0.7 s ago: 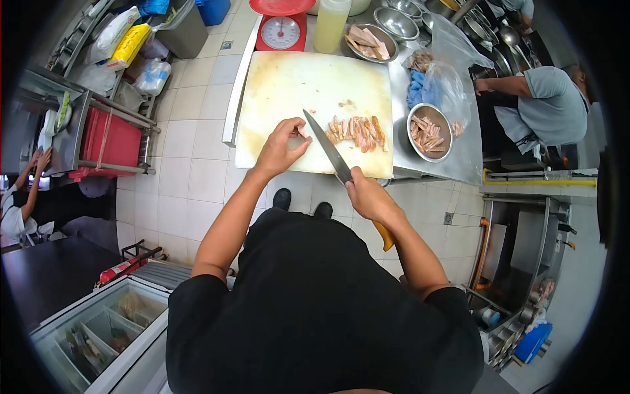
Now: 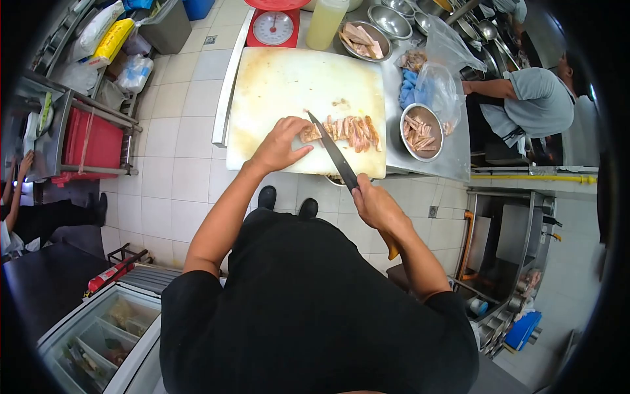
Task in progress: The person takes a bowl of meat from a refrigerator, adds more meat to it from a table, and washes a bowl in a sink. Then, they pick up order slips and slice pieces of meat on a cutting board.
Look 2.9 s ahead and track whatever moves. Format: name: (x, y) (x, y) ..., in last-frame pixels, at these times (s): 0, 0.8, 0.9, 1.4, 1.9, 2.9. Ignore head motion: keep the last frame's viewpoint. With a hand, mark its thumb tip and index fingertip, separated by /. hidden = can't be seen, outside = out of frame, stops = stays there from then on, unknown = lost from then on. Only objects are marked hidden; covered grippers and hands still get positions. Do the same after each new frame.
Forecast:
large knife with yellow handle: (343, 166) (332, 175) (327, 169) (323, 166) (320, 171) (313, 163)
small piece of cooked meat: (310, 133) (305, 144) (305, 144) (300, 146) (297, 148) (293, 147)
left hand: (306, 142)/(307, 131) (300, 143)/(303, 138) (299, 143)/(303, 137) (296, 145)/(298, 141) (293, 144)/(296, 141) (288, 144)/(289, 142)
right hand: (357, 192)/(364, 188) (352, 206)/(352, 201) (345, 198)/(346, 193) (342, 195)/(342, 188) (339, 198)/(340, 192) (325, 185)/(332, 183)

